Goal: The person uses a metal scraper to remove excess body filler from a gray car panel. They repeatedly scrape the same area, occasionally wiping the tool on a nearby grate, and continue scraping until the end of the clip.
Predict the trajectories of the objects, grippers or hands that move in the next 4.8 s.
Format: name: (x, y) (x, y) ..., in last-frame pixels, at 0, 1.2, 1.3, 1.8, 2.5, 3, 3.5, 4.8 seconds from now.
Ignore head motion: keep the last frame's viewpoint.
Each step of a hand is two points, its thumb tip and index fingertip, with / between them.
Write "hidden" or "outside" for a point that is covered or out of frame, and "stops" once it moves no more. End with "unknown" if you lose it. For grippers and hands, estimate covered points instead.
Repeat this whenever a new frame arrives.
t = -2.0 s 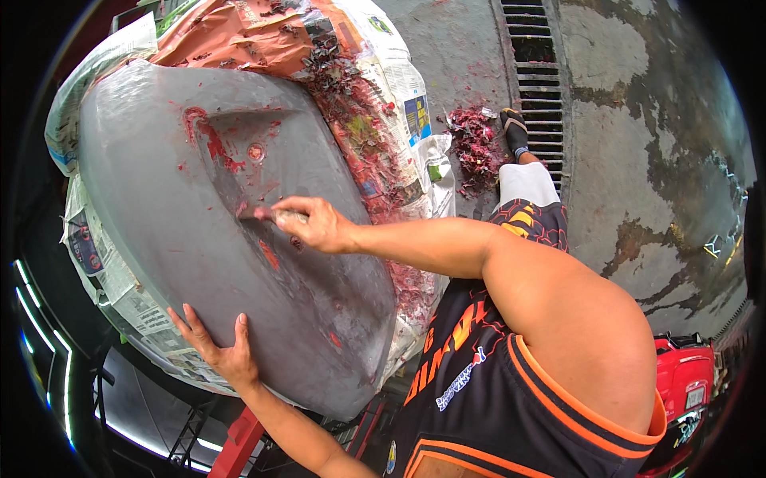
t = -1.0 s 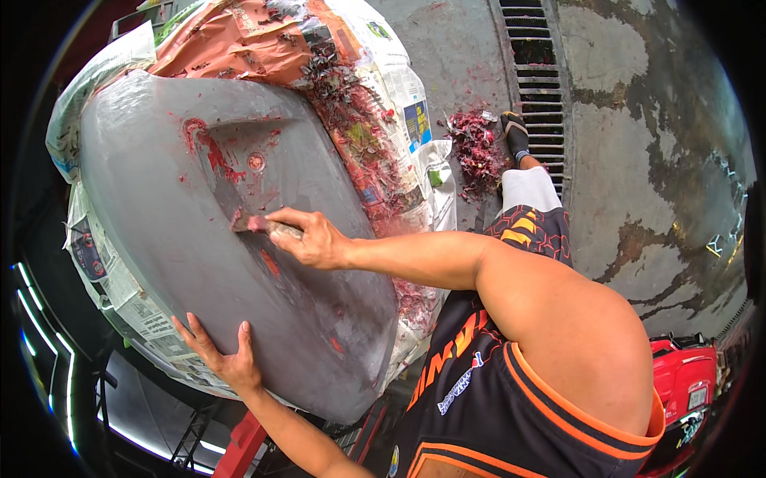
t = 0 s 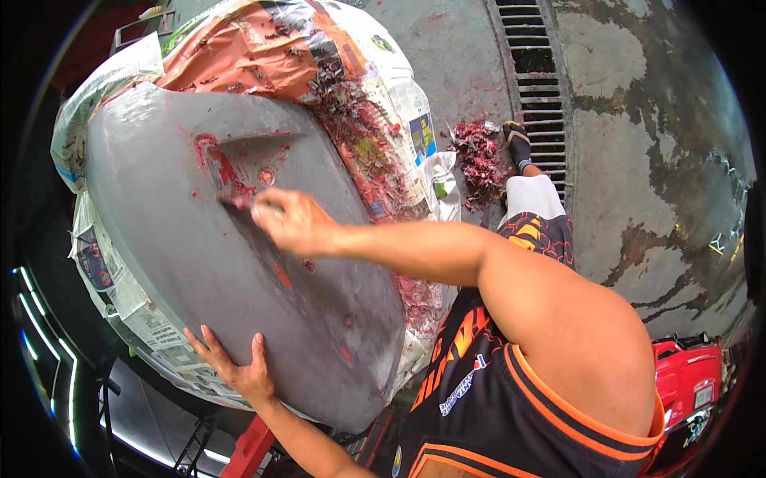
metal scraper with wooden handle: (251, 206) (258, 212) (268, 217) (298, 170) (262, 142) (248, 142) (252, 150) (265, 132)
left hand: (254, 338)/(202, 324) (256, 341)/(203, 327) (255, 341)/(203, 327) (261, 337)/(207, 323) (268, 345)/(213, 332) unknown
right hand: (252, 208)/(256, 202) (265, 219)/(259, 202) (277, 225)/(271, 207) (312, 181)/(303, 164) (274, 150)/(271, 140) (258, 148)/(259, 136) (263, 156)/(268, 145) (271, 137)/(273, 125)

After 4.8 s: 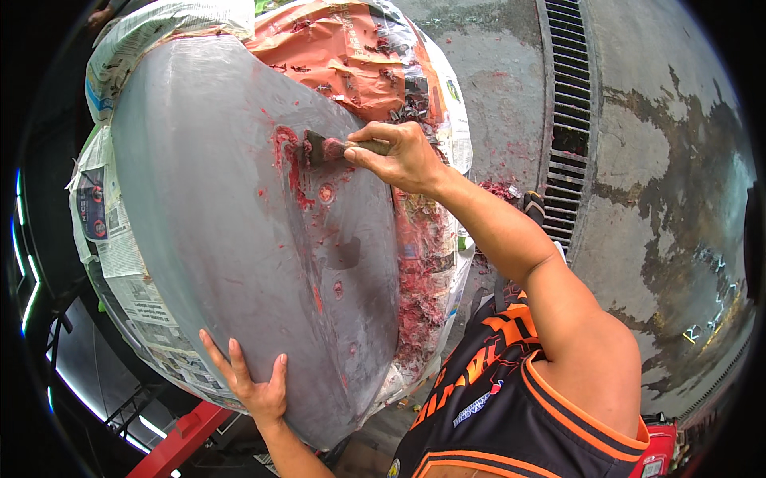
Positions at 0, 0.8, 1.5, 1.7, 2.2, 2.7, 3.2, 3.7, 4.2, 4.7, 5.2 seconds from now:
metal scraper with wooden handle: (342, 148) (357, 136) (336, 153) (336, 153) (338, 151) (339, 152) (338, 141) (353, 145) (320, 117) (334, 126) (331, 122)
left hand: (280, 358)/(232, 337) (281, 362)/(235, 341) (282, 354)/(236, 333) (278, 354)/(234, 332) (281, 355)/(236, 332) (280, 355)/(234, 332) (276, 352)/(226, 330) (178, 227)/(143, 207) (182, 204)/(163, 189) (186, 201)/(166, 186) (187, 201)/(165, 185)
right hand: (349, 157)/(351, 144) (360, 152)/(358, 131) (339, 177)/(334, 148) (339, 178)/(334, 147) (340, 179)/(335, 148) (339, 179)/(337, 148) (340, 166)/(339, 133) (360, 162)/(360, 130) (327, 132)/(319, 111) (340, 132)/(335, 115) (337, 135)/(332, 120)

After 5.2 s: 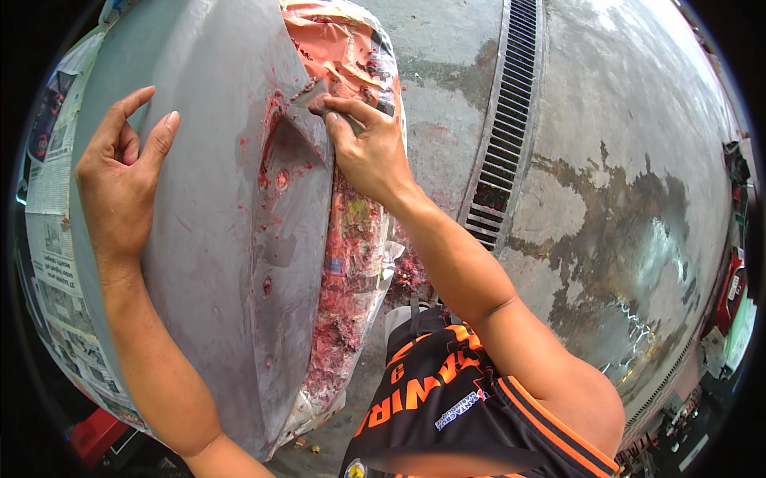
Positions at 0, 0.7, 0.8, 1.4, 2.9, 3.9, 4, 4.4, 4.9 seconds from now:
metal scraper with wooden handle: (323, 106) (317, 101) (313, 103) (316, 98) (324, 99) (317, 82) (319, 85) (325, 93) (321, 123)
right hand: (326, 118)/(322, 106) (324, 110)/(320, 96) (323, 113)/(319, 100) (325, 110)/(322, 93) (328, 111)/(324, 96) (330, 90)/(320, 79) (330, 91)/(319, 80) (335, 96)/(324, 86) (331, 121)/(320, 114)

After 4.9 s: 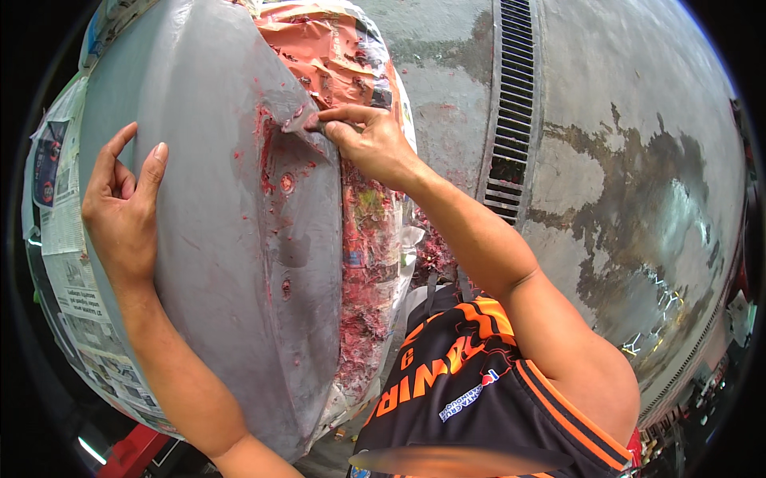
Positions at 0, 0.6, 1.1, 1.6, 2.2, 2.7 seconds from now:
metal scraper with wooden handle: (315, 123) (309, 122) (312, 115) (308, 110) (446, 146) (494, 155)
right hand: (324, 119)/(313, 113) (320, 124)/(313, 121) (326, 116)/(319, 115) (323, 117)/(316, 114) (454, 157)/(453, 157) (512, 157)/(484, 164)

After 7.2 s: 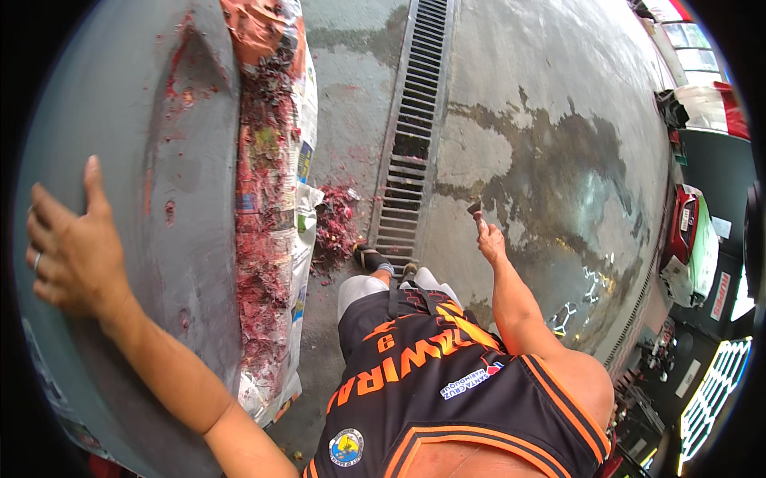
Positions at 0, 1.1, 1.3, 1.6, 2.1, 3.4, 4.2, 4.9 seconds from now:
metal scraper with wooden handle: (478, 216) (301, 78) (235, 86) (217, 47) (194, 49) (175, 78) (172, 66) (188, 37)
right hand: (480, 223)/(481, 233) (312, 83)/(306, 90) (247, 93)/(242, 88) (214, 64)/(220, 44) (198, 64)/(200, 42) (177, 110)/(182, 73) (166, 98)/(183, 62) (181, 64)/(196, 37)

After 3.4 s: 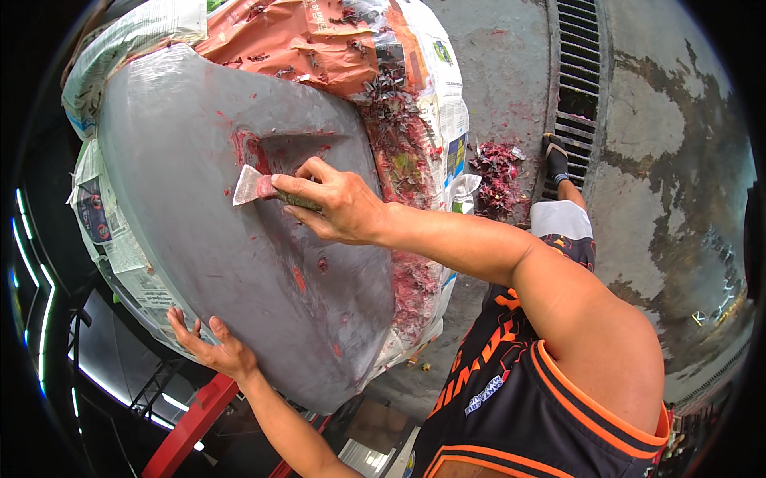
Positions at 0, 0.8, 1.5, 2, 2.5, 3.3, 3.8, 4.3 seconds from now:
metal scraper with wooden handle: (274, 188) (262, 180) (257, 153) (265, 187) (261, 185) (256, 169) (254, 177) (249, 171)
right hand: (294, 213)/(278, 184) (277, 210)/(271, 173) (269, 183)/(265, 148) (276, 212)/(268, 180) (279, 217)/(270, 182) (269, 198)/(261, 161) (268, 197)/(260, 164) (262, 193)/(255, 159)

